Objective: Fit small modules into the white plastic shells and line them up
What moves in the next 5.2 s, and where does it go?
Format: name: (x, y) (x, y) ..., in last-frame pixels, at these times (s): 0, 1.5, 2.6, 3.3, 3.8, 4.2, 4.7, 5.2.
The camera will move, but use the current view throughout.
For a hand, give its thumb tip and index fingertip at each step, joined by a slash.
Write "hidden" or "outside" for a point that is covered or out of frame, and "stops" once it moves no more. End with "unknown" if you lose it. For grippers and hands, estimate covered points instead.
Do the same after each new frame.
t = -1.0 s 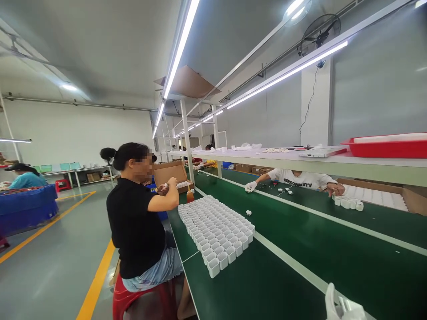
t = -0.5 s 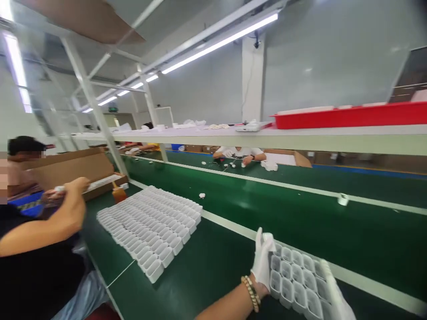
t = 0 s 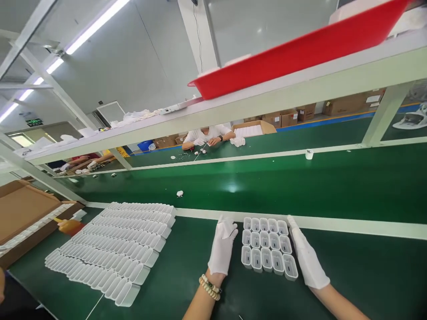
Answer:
white plastic shell: hidden (232, 249) (221, 238) (223, 240) (223, 242) (215, 260) (223, 282) (223, 281)
small white-capped module: (179, 193) (179, 193) (179, 193) (179, 193) (241, 190) (253, 211) (259, 267) (262, 273)

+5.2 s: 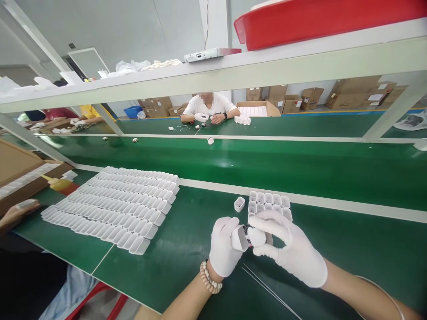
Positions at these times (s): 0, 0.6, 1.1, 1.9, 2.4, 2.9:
white plastic shell: (240, 238) (241, 241) (242, 240) (245, 241) (245, 235) (251, 243)
small white-capped module: (256, 236) (252, 242) (249, 243) (249, 245) hidden hidden
left hand: (242, 232)/(237, 221) (243, 234)/(239, 222) (244, 235)/(241, 222) (248, 235)/(249, 232) (250, 240)/(242, 218) (268, 264)/(256, 237)
right hand: (260, 245)/(247, 223) (255, 247)/(253, 234) (255, 249)/(252, 235) (251, 258)/(251, 242) (248, 242)/(244, 229) (249, 234)/(245, 238)

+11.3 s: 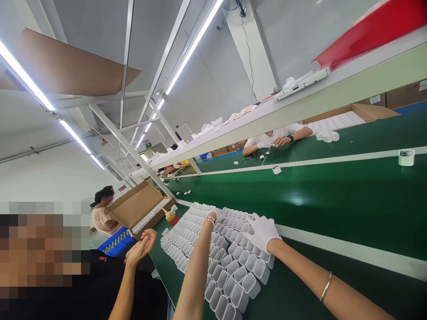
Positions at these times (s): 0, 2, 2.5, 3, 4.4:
large batch of white plastic shells: (240, 236) (298, 259) (326, 271) (332, 272) (350, 285)
left hand: (145, 247)/(148, 240) (162, 289)/(174, 300) unknown
right hand: (244, 234)/(249, 221) (310, 263)/(306, 239) outside/(304, 254) outside/(318, 262) outside

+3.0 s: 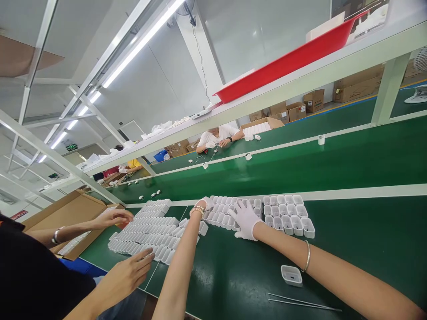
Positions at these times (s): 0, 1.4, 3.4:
small block of white plastic shells: (288, 215) (288, 215) (364, 220)
large batch of white plastic shells: (232, 212) (239, 214) (282, 220)
left hand: (154, 272)/(161, 268) (193, 236)/(198, 235) (245, 226)/(244, 217)
right hand: (234, 236)/(229, 210) (239, 259)/(227, 241) (390, 204)/(377, 193)

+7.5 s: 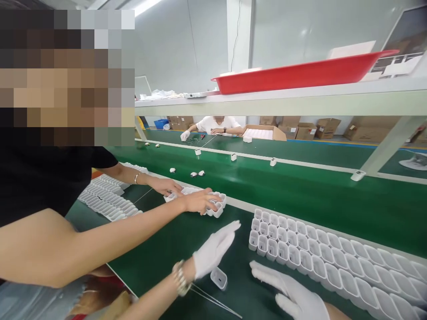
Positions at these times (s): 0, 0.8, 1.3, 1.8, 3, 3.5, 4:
white plastic shell: (219, 278) (221, 277) (231, 276) (242, 274) (258, 284) (261, 290) (262, 292)
small block of white plastic shells: (374, 276) (374, 276) (374, 276) (374, 276) (374, 276) (426, 293) (417, 291)
large batch of white plastic shells: (290, 244) (290, 244) (290, 244) (290, 244) (290, 244) (306, 250) (305, 249)
left hand: (223, 230)/(232, 222) (253, 230)/(240, 228) unknown
right hand: (272, 296)/(255, 273) (243, 297)/(238, 270) (249, 290)/(238, 269) (268, 284)/(258, 266) (393, 302)/(369, 282) outside outside

